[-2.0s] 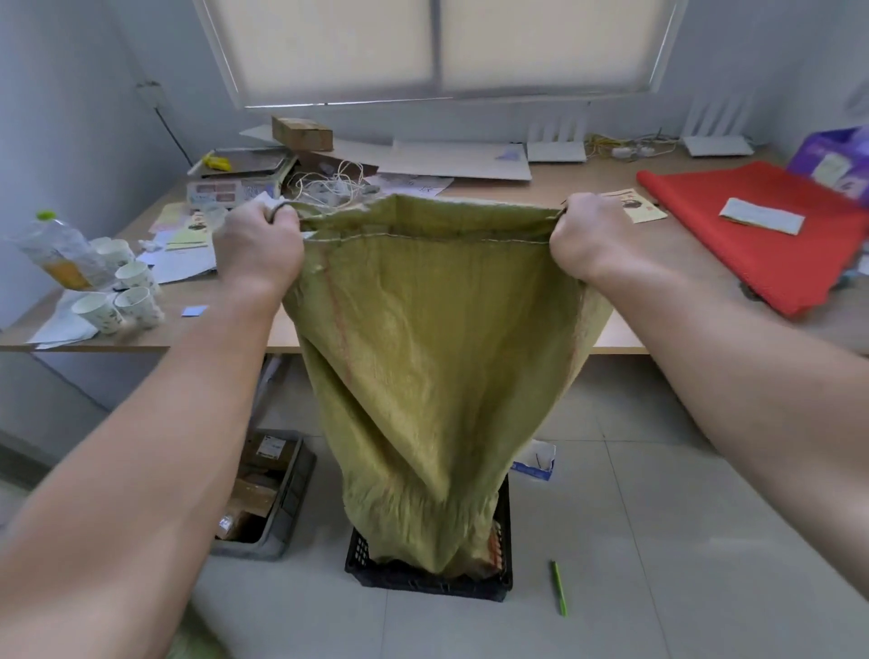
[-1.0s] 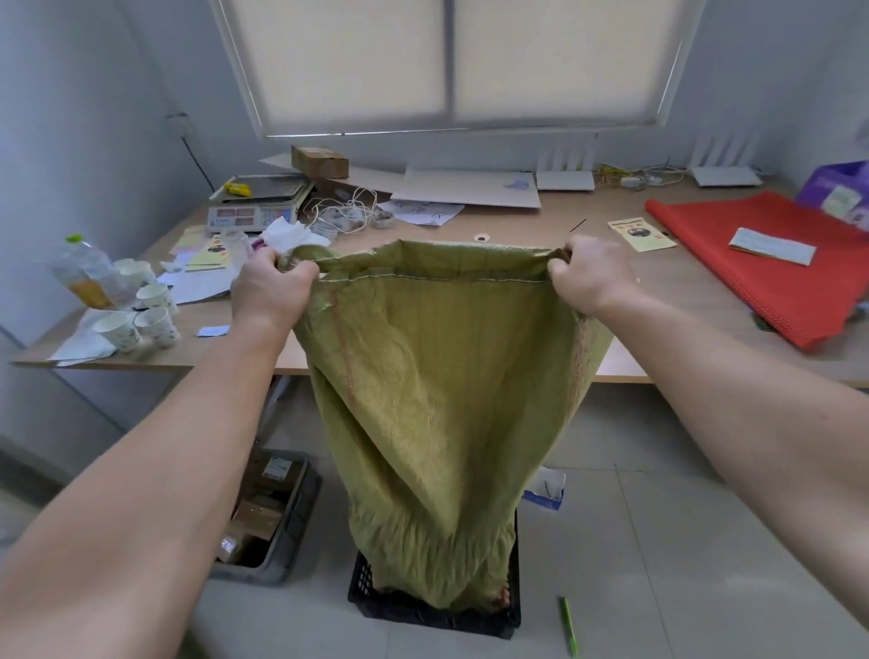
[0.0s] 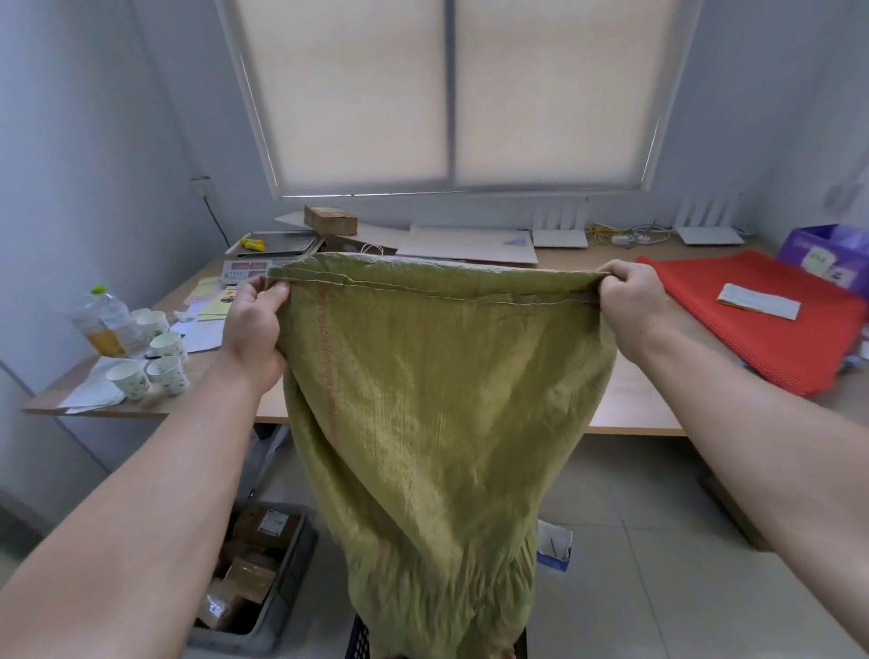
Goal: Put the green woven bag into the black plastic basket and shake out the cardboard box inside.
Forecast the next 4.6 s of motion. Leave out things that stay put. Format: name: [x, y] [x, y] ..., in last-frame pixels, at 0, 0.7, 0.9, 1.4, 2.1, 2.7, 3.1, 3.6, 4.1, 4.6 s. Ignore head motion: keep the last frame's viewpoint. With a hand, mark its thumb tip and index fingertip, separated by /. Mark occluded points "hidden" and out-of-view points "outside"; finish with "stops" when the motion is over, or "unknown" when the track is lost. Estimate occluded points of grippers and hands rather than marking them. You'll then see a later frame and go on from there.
green woven bag: [437, 435] [460, 422] [456, 415] [447, 398] [452, 385] [451, 378] [433, 385] [421, 414] [443, 425] [449, 417]
left hand: [284, 284]/[292, 271] [381, 297]/[403, 276] unknown
right hand: [610, 292]/[585, 296] [515, 270]/[510, 273] unknown

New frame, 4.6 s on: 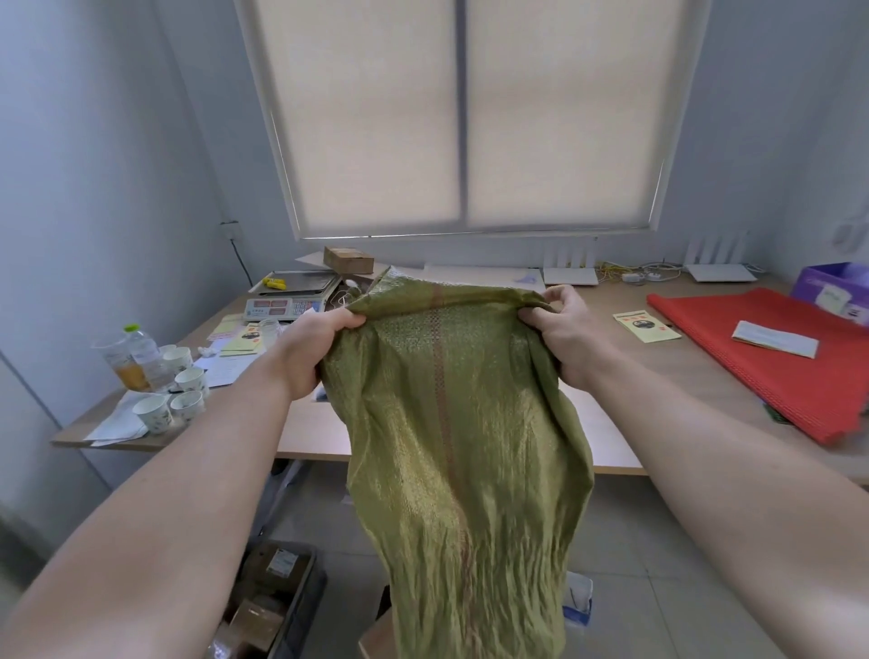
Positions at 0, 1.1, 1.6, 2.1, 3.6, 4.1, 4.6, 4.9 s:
green woven bag: [462, 455] [445, 457] [479, 463] [472, 455] [433, 441] [413, 439] [428, 435] [420, 436]
left hand: [362, 321]/[375, 331] [350, 363]/[349, 363] [381, 352]/[389, 324] [398, 350]/[404, 343] [363, 324]/[355, 318] [365, 314]/[353, 314] [385, 335]/[370, 297] [356, 318]/[366, 320]
right hand: [515, 310]/[533, 301] [497, 337]/[489, 322] [528, 310]/[534, 321] [526, 303]/[539, 310] [500, 347]/[539, 266] [503, 339]/[518, 314] [514, 308]/[568, 287] [499, 349]/[541, 272]

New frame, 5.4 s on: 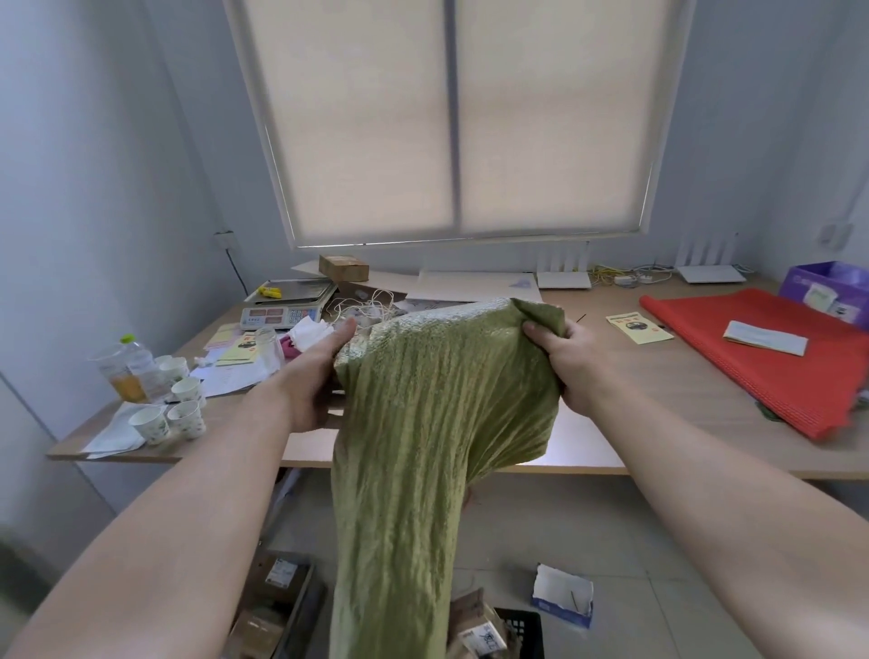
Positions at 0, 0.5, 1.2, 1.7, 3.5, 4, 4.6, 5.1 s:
green woven bag: [421, 442] [427, 440] [410, 454] [425, 459] hidden [434, 357] [422, 339] [441, 320]
left hand: [361, 321]/[377, 355] [385, 353]/[378, 314] [340, 328]/[363, 342] [330, 305]/[375, 325] unknown
right hand: [521, 326]/[520, 321] [529, 302]/[546, 317] [513, 342]/[519, 317] [525, 318]/[536, 316] unknown

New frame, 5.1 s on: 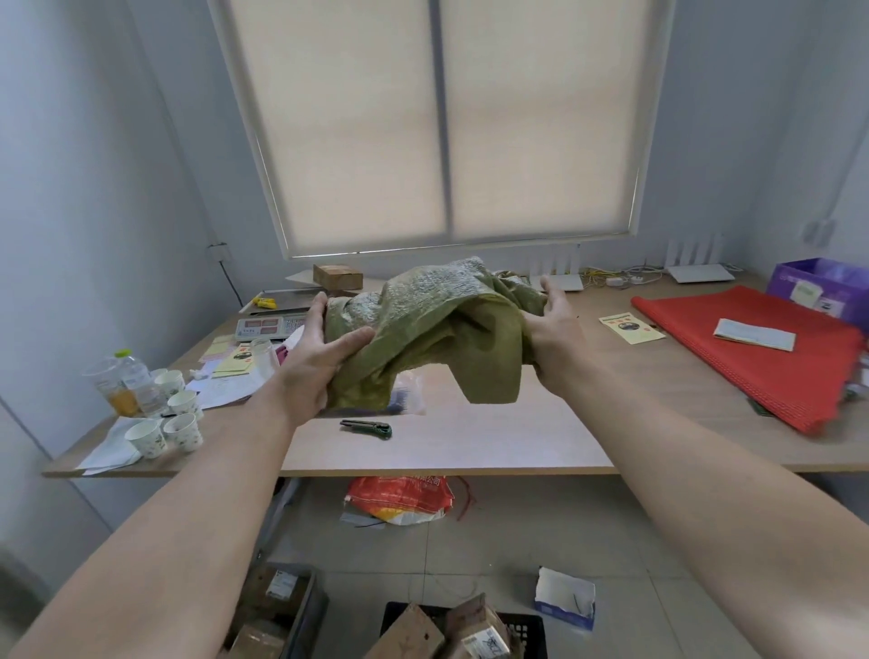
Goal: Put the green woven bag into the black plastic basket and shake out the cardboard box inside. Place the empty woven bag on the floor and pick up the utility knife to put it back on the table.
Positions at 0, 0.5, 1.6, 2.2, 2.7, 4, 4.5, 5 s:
green woven bag: [432, 326] [416, 323] [456, 449] [573, 529] outside outside outside outside
left hand: [377, 332]/[333, 295] [354, 338]/[336, 307] [409, 451]/[400, 421] [496, 523]/[479, 491] outside/[496, 642] outside outside outside
right hand: [501, 316]/[538, 282] [489, 316]/[512, 284] [522, 452]/[552, 433] [638, 533]/[668, 509] [671, 620]/[670, 638] outside outside outside

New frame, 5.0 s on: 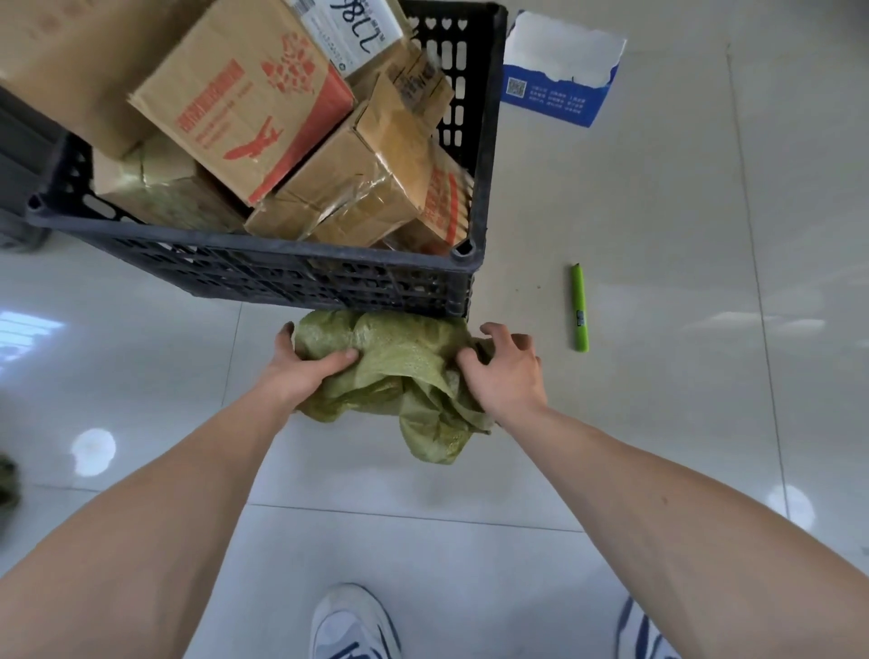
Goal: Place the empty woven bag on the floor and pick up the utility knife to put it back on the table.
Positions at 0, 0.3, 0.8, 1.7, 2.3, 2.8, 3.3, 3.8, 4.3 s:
lime green utility knife: [578, 307] [578, 307] [578, 307] [578, 298] [625, 273] hidden hidden hidden hidden
left hand: [358, 351]/[296, 325] [322, 316]/[284, 309] [469, 318]/[474, 298] [570, 300]/[547, 282] [609, 263]/[575, 254] unknown
right hand: [462, 349]/[480, 327] [474, 323]/[490, 320] [531, 328]/[541, 330] [585, 328]/[588, 320] [627, 308]/[611, 300] unknown

